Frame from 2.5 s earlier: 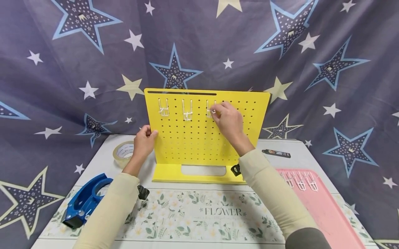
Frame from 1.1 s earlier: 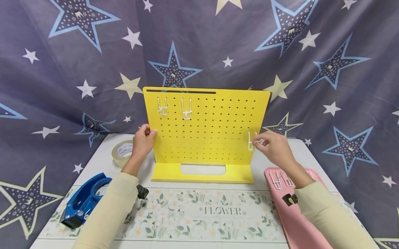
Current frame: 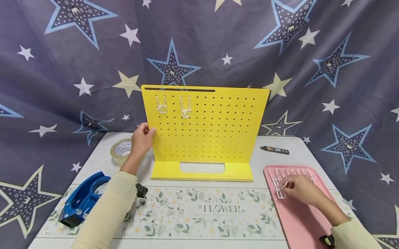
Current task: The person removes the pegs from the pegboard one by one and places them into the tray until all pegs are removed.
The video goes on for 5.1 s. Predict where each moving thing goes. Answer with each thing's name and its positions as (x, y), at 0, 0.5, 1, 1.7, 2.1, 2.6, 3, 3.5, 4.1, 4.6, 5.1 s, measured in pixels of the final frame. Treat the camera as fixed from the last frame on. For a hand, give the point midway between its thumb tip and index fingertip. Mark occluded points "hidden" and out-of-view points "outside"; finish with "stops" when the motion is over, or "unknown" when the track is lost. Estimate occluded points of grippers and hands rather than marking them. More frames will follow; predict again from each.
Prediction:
white pegboard hook: (280, 190) (283, 198) stops
right hand: (276, 188) (278, 197) (278, 199) (285, 177) (277, 160) (258, 142) (232, 129) (200, 119) (182, 110) stops

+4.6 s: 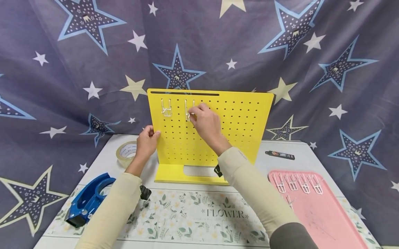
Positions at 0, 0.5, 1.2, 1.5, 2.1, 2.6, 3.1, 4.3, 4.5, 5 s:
white pegboard hook: (190, 111) (189, 111) (199, 119) (211, 123) (234, 138) (253, 146) (270, 158) (303, 193) (303, 199) (301, 204)
right hand: (186, 113) (186, 112) (195, 120) (206, 126) (229, 141) (249, 147) (267, 158) (298, 191) (298, 198) (295, 203)

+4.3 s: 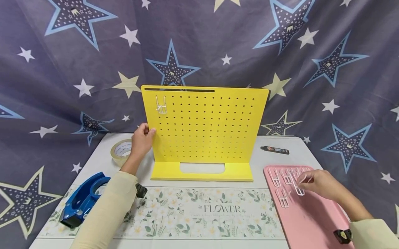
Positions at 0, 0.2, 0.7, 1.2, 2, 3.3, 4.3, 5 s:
white pegboard hook: (298, 186) (298, 192) (296, 197) stops
right hand: (293, 184) (292, 191) (290, 196) (290, 197) (297, 173) (212, 130) (159, 106) (157, 104)

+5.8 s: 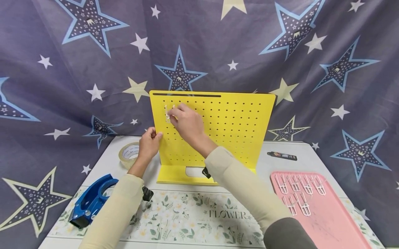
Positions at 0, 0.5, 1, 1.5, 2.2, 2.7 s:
white pegboard hook: (168, 114) (194, 126) (228, 143) (270, 161) (314, 182) (319, 204)
right hand: (166, 114) (191, 127) (224, 143) (266, 161) (309, 181) (314, 201)

